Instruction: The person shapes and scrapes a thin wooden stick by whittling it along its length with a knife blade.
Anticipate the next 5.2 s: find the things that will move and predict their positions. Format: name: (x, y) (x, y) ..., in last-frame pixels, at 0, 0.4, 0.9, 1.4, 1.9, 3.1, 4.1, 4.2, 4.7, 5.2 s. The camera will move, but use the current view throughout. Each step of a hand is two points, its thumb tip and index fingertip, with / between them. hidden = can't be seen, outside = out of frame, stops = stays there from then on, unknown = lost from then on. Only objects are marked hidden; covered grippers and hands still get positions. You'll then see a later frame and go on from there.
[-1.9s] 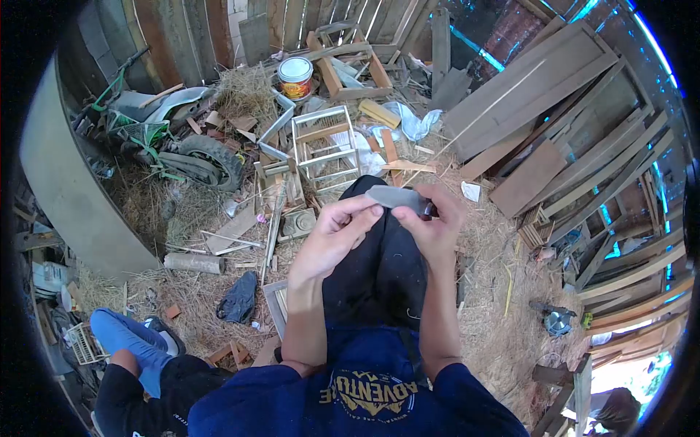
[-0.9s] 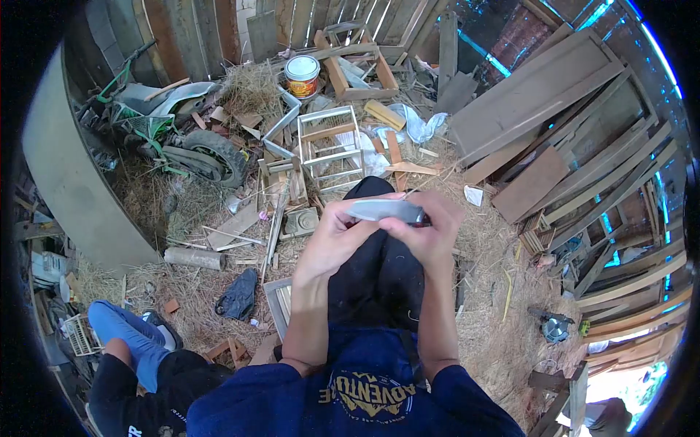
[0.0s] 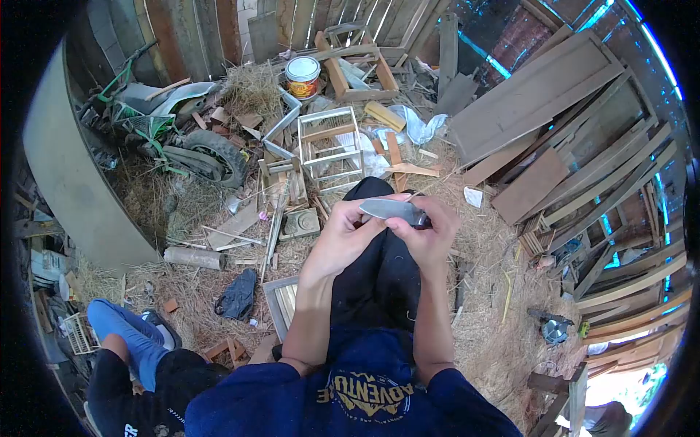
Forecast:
steel knife with dark handle: (397, 210) (403, 210) (405, 211) (424, 200) (408, 208) (399, 214) (415, 217) (416, 216) (438, 183) (372, 208)
long thin wooden stick: (457, 166) (462, 173) (463, 172) (461, 161) (462, 156) (468, 159) (484, 174) (484, 172) (445, 151) (448, 155)
left hand: (390, 216)/(403, 201) (393, 215)/(406, 201) (395, 215)/(407, 202) (392, 211)/(409, 198) (391, 210)/(408, 192) (391, 217)/(408, 196) (388, 219)/(407, 203) (387, 217)/(407, 203) (362, 204)/(378, 198) (375, 219)/(384, 196)
right hand: (382, 220)/(409, 203) (394, 219)/(417, 201) (399, 218)/(415, 202) (408, 209)/(424, 196) (393, 218)/(421, 199) (384, 229)/(409, 205) (400, 229)/(433, 209) (400, 229)/(435, 210) (423, 191)/(438, 185) (360, 218)/(381, 204)

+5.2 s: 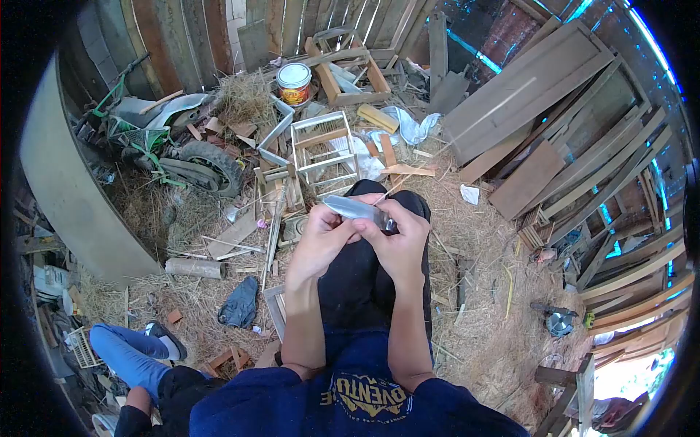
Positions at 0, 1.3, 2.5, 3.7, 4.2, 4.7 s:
steel knife with dark handle: (362, 211) (459, 206) (400, 234) (404, 226) (402, 226) (410, 226)
long thin wooden stick: (435, 154) (438, 160) (473, 200) (470, 191) (462, 186) (460, 188)
left hand: (366, 222)/(374, 199) (351, 216)/(362, 206) (393, 237)/(411, 220) (389, 230)/(405, 219) (380, 235)/(393, 226) (383, 233)/(398, 219)
right hand: (350, 222)/(371, 207) (448, 209)/(451, 213) (381, 249)/(406, 225) (385, 239)/(410, 222) (383, 237)/(412, 221) (390, 239)/(413, 225)

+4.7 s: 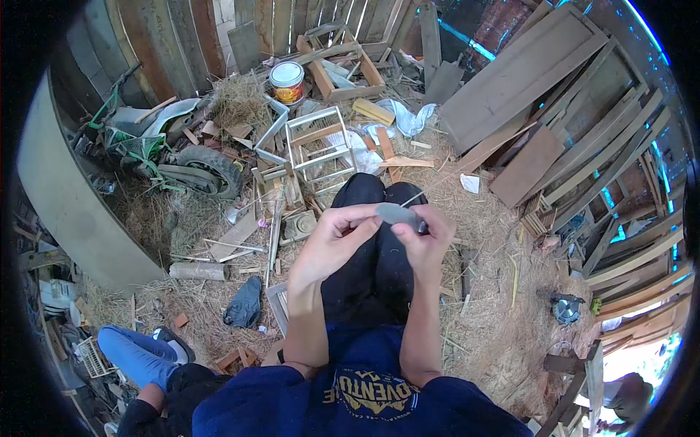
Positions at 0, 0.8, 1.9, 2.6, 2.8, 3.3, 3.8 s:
steel knife with dark handle: (402, 216) (387, 223) (397, 222) (426, 211) (443, 211) (384, 222) (385, 221)
long thin wooden stick: (452, 175) (461, 180) (452, 187) (452, 181) (443, 186) (456, 183) (448, 181)
left hand: (375, 224)/(389, 209) (378, 225)/(392, 212) (382, 231)/(399, 216) (370, 234)/(387, 221) (358, 226)/(374, 214) (365, 224)/(378, 213) (372, 223)/(387, 209)
right hand: (382, 230)/(406, 215) (368, 236)/(398, 218) (378, 237)/(406, 219) (413, 219)/(435, 212) (426, 216)/(445, 213) (366, 238)/(392, 219) (367, 234)/(392, 217)

